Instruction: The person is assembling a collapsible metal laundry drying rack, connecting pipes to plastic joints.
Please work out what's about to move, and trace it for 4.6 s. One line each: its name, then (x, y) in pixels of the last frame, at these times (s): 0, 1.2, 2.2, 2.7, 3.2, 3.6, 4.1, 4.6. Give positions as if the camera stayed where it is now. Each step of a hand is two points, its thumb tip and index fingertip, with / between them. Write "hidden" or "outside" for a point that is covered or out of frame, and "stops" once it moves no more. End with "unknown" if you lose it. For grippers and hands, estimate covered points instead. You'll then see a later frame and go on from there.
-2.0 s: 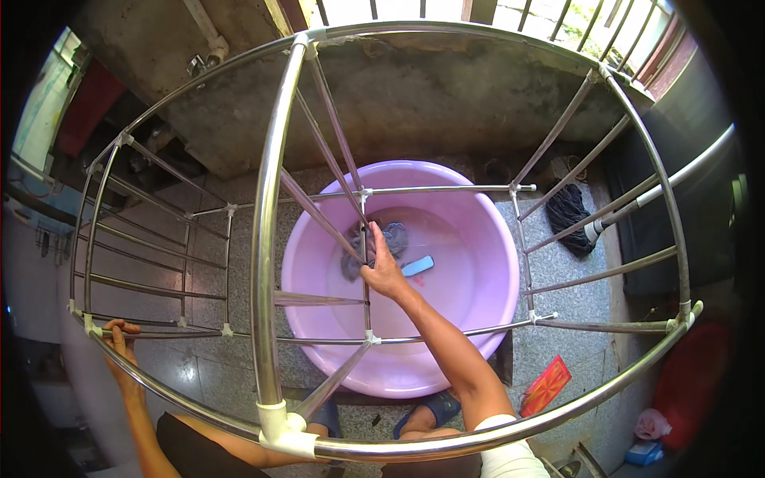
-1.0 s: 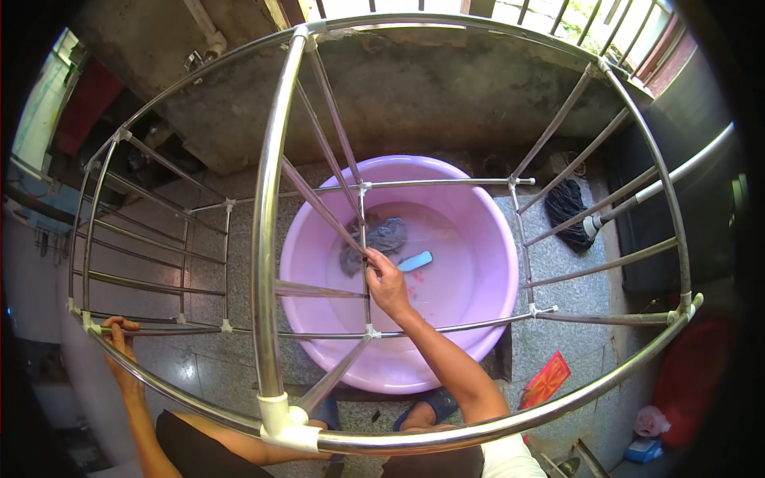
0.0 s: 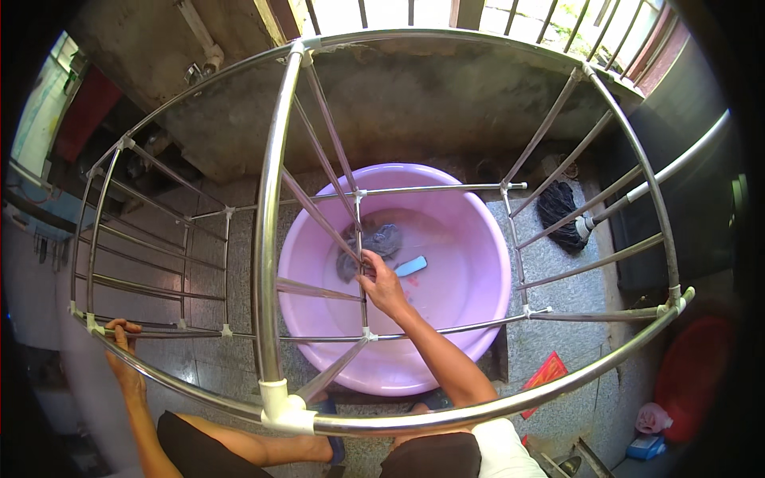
metal pipe drying rack with white plastic joints: (341, 243) (339, 257) (347, 238) (345, 235) (344, 233) (338, 232) (332, 222) (340, 234)
left hand: (117, 328)/(122, 323) (167, 338)/(170, 330) (360, 283)/(365, 288) (360, 282)/(363, 284) (355, 277)/(364, 276) (367, 258)/(355, 248) (361, 253)/(354, 256) (361, 253)/(357, 260)
right hand: (360, 275)/(362, 255) (656, 248)/(649, 226) (664, 255)/(648, 243) (675, 238)/(662, 218) (656, 236)/(647, 213) (655, 234)/(644, 212) unknown

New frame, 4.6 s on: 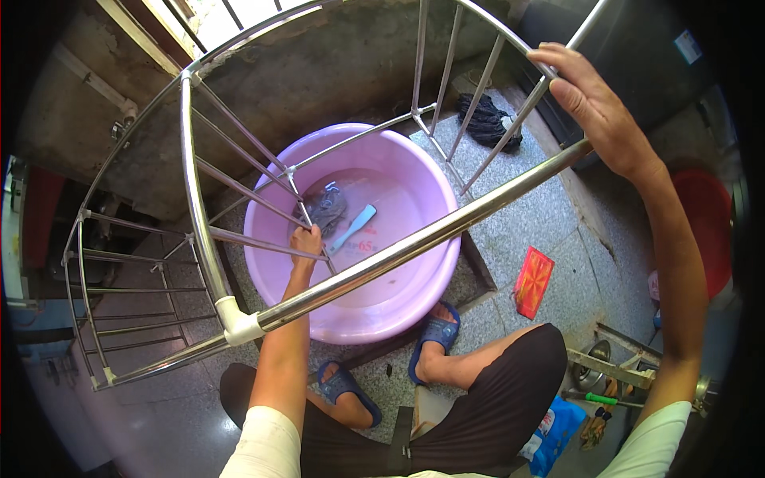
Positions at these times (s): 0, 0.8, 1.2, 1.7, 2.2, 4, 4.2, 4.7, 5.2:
metal pipe drying rack with white plastic joints: (277, 209) (288, 204) (286, 193) (275, 189) (279, 203) (337, 163) (294, 191) (292, 196) (300, 177)
left hand: (315, 225)/(315, 233) (321, 222)/(317, 229) (327, 219)/(323, 225) (358, 218)/(352, 216) (356, 229)/(350, 219) (342, 222)/(349, 227) (343, 224)/(349, 228) (330, 216)/(326, 213) (312, 167)/(304, 166)
right hand: (561, 84)/(542, 60) (556, 58)/(544, 28) (373, 78)/(320, 11) (172, 353)/(147, 277) (181, 331)/(187, 274) (173, 50)/(191, 34) (180, 63)/(206, 53) (178, 62)/(224, 67) (162, 75)/(206, 77)

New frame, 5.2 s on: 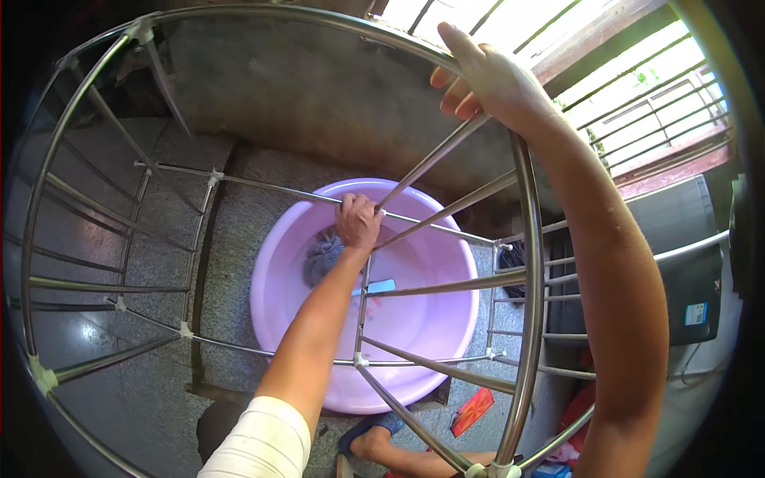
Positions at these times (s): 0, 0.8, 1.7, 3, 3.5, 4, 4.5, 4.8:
metal pipe drying rack with white plastic joints: (400, 239) (394, 245) (376, 247) (387, 274) (390, 280) (413, 285) (415, 287) (404, 280)
left hand: (380, 216)/(374, 210) (377, 219)/(372, 209) (362, 202)/(376, 215) (381, 210)/(390, 224) (385, 200)/(399, 219) (396, 201)/(409, 233) (394, 208)/(410, 235) (374, 249)/(388, 248)
right hand: (446, 35)/(446, 84) (458, 55)/(453, 84) (427, 181)/(438, 144) (536, 237)/(538, 215) (568, 275)/(575, 246) (420, 192)/(419, 223) (420, 193)/(419, 222) (437, 133)/(436, 157)

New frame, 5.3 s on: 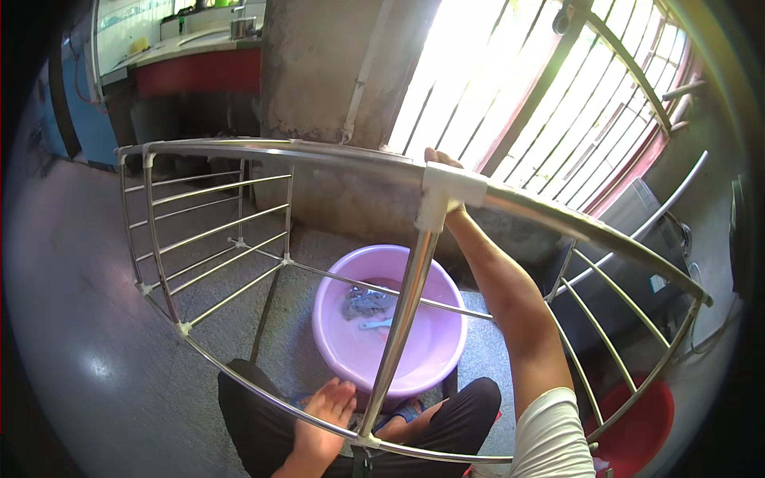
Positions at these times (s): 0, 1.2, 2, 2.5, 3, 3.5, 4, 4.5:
metal pipe drying rack with white plastic joints: (406, 293) (284, 281) (301, 442) (343, 401) (347, 368) (345, 371) stops
left hand: (331, 392)/(346, 384) (313, 403)/(318, 397) unknown
right hand: (432, 155)/(430, 168) (157, 257)/(198, 179) (176, 337)/(184, 302) (288, 397)/(306, 361) (394, 201)/(316, 202) (429, 197)/(344, 178) (398, 164)/(331, 172) (337, 231)/(323, 228)

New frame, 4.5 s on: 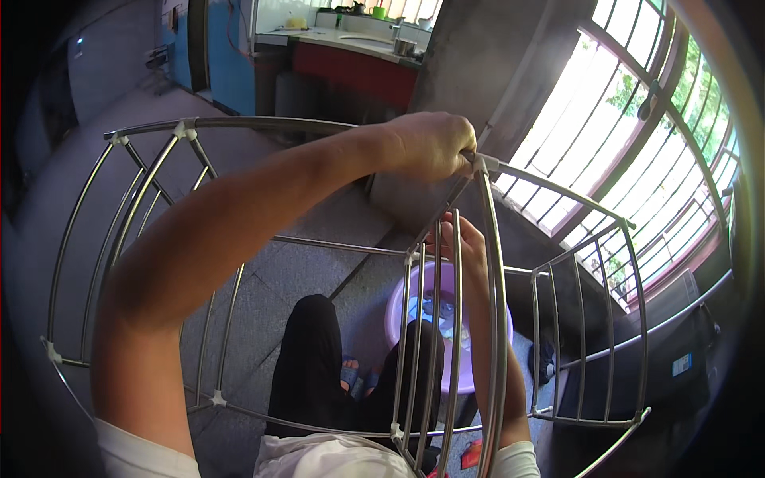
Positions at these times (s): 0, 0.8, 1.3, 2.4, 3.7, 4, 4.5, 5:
metal pipe drying rack with white plastic joints: (424, 305) (422, 314) (428, 312) (422, 318) (418, 325) (381, 304) (408, 326) (407, 323)
left hand: (469, 171)/(465, 166) (467, 176)/(463, 172) (460, 176)/(464, 174) (462, 176)/(462, 177) (452, 200)/(465, 193) (445, 210)/(451, 196) (366, 182)/(374, 171) (367, 185)/(374, 179)
right hand: (450, 221)/(439, 219) (440, 226)/(430, 218) (467, 215)/(449, 202) (459, 217)/(443, 209) (381, 202)/(369, 196) (331, 176)/(319, 172) (438, 242)/(428, 226) (419, 287)/(405, 292)

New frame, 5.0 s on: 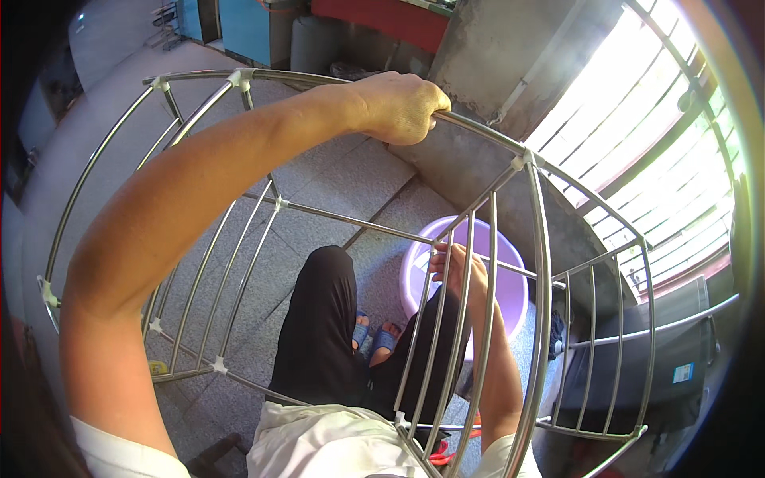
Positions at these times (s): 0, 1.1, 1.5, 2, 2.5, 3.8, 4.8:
metal pipe drying rack with white plastic joints: (448, 281) (448, 286) (448, 281) (434, 277) (402, 275) (276, 184) (273, 199)
left hand: (428, 121)/(432, 118) (426, 113)/(421, 112) (421, 110)/(412, 110) (408, 103)/(401, 102) (362, 150)/(357, 136) (203, 123)/(199, 124) (245, 230)/(244, 218)
right hand: (455, 243)/(439, 248) (430, 409)/(424, 390) (429, 440)/(433, 430) (469, 409)/(465, 403) (487, 385)/(490, 382) (375, 191)/(374, 192) (352, 200)/(347, 207)

